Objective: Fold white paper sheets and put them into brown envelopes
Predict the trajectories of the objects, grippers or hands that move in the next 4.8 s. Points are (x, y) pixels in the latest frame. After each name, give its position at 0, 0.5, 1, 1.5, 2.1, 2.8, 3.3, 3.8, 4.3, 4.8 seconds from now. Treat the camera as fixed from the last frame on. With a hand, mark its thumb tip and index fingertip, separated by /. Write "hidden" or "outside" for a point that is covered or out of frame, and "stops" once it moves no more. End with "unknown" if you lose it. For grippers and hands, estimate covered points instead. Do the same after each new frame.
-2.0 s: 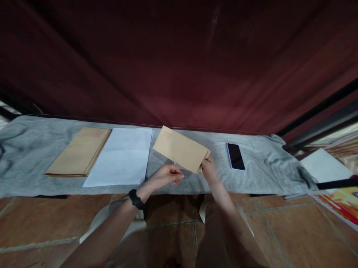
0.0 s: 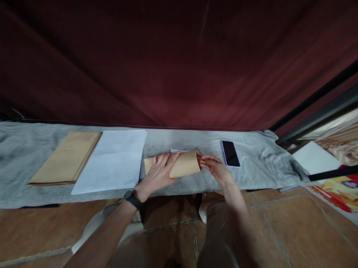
brown envelope: (173, 165) (169, 167) (158, 160) (154, 160) (154, 159) (163, 161) (170, 162) (171, 161) (173, 160) (188, 144)
small folded white paper: (182, 150) (182, 150) (188, 160) (190, 157) (193, 156) (192, 160) hidden hidden hidden hidden
left hand: (174, 176)/(178, 153) (170, 177)/(175, 154) (160, 170)/(162, 148) (156, 172)/(158, 147) (158, 170)/(159, 145) (165, 173)/(169, 149) (172, 174)/(176, 150) (174, 174)/(178, 150) (174, 173)/(179, 151) (185, 163)/(181, 157)
right hand: (203, 161)/(200, 160) (196, 160)/(194, 161) (189, 164)/(196, 161) (199, 159)/(201, 160) (203, 158)/(202, 160) (197, 161)/(196, 163) (193, 161)/(192, 164) (196, 162)/(194, 163) unknown

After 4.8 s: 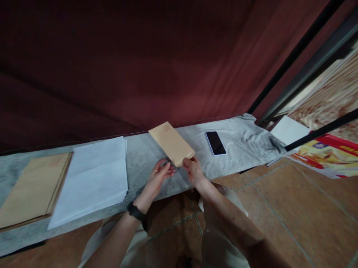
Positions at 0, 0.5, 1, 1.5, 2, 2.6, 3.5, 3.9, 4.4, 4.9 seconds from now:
brown envelope: (171, 144) (164, 151) (163, 154) stops
left hand: (170, 164)/(167, 158) (169, 170)/(166, 165) (164, 172)/(157, 169) (178, 182)/(178, 171) (173, 183)/(174, 169) (172, 170)/(171, 158) (159, 161)/(154, 153) (175, 179)/(171, 166) (166, 148)/(166, 140) (170, 156)/(174, 149)
right hand: (183, 159)/(184, 158) (185, 161)/(185, 156) (178, 171)/(175, 173) (180, 168)/(174, 168) (166, 178)/(165, 165) (173, 179)/(171, 166) (170, 178)/(172, 163) (174, 177)/(172, 163) stops

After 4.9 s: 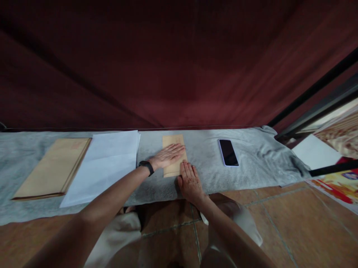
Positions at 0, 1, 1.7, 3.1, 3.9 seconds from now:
left hand: (179, 158)/(185, 151) (170, 178)/(170, 166) (173, 169)/(170, 158) (168, 156)/(170, 148) (180, 179)/(186, 168)
right hand: (180, 177)/(182, 164) (176, 181)/(177, 167) (175, 178)/(177, 164) (187, 175)/(183, 168) (187, 174)/(183, 168)

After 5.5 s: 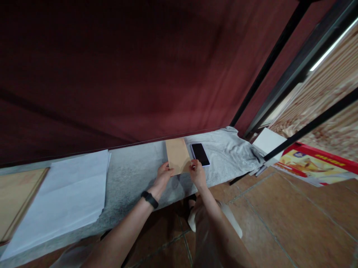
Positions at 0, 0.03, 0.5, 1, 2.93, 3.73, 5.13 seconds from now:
white paper sheet: (64, 197) (64, 197) (64, 197) (64, 197) (133, 180) (149, 176) (136, 176)
left hand: (176, 171)/(174, 163) (177, 171)/(175, 163) (179, 172)/(179, 165) (179, 172)/(181, 169) (129, 193)/(126, 181) (124, 178)/(125, 172) (128, 171)/(132, 165)
right hand: (191, 167)/(190, 163) (192, 167)/(191, 163) (189, 169)/(186, 166) (183, 169)/(178, 167) (150, 173)/(150, 172) (155, 159)/(156, 155) (151, 182)/(148, 174)

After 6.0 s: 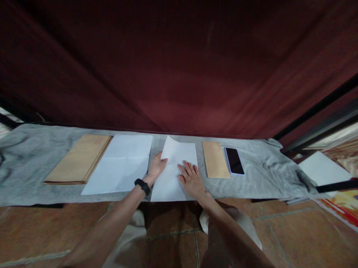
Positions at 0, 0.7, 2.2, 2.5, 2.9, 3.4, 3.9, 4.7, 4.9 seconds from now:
white paper sheet: (176, 168) (178, 167) (178, 168) (178, 168) (178, 163) (177, 162) stops
left hand: (168, 161)/(167, 156) (175, 163)/(171, 151) (168, 192)/(173, 191) (162, 185)/(161, 185) (164, 168)/(162, 171) (162, 170)/(163, 170) (159, 168)/(160, 171) (160, 163)/(159, 165) (161, 161)/(159, 166)
right hand: (179, 177)/(179, 167) (179, 176)/(179, 166) (195, 192)/(190, 187) (196, 179)/(198, 185) (196, 169)/(196, 176) (195, 167)/(196, 172) (197, 165)/(197, 170) (194, 159)/(196, 161) (194, 158)/(195, 161)

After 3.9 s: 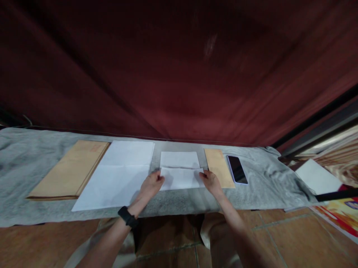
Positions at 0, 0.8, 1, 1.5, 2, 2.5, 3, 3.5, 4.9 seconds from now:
left hand: (162, 178)/(163, 181) (163, 172)/(162, 174) (164, 170)/(162, 176) (163, 172)/(162, 177) (163, 171)/(161, 173) (163, 170)/(161, 174) (162, 169)/(162, 173) (163, 167)/(161, 170) (163, 164)/(161, 166)
right hand: (201, 174)/(201, 180) (198, 168)/(199, 170) (198, 167)/(199, 169) (199, 165)/(198, 168) (200, 166)/(199, 172) (199, 166)/(200, 168) (199, 165)/(201, 167) (199, 163)/(200, 165) (199, 161)/(200, 161)

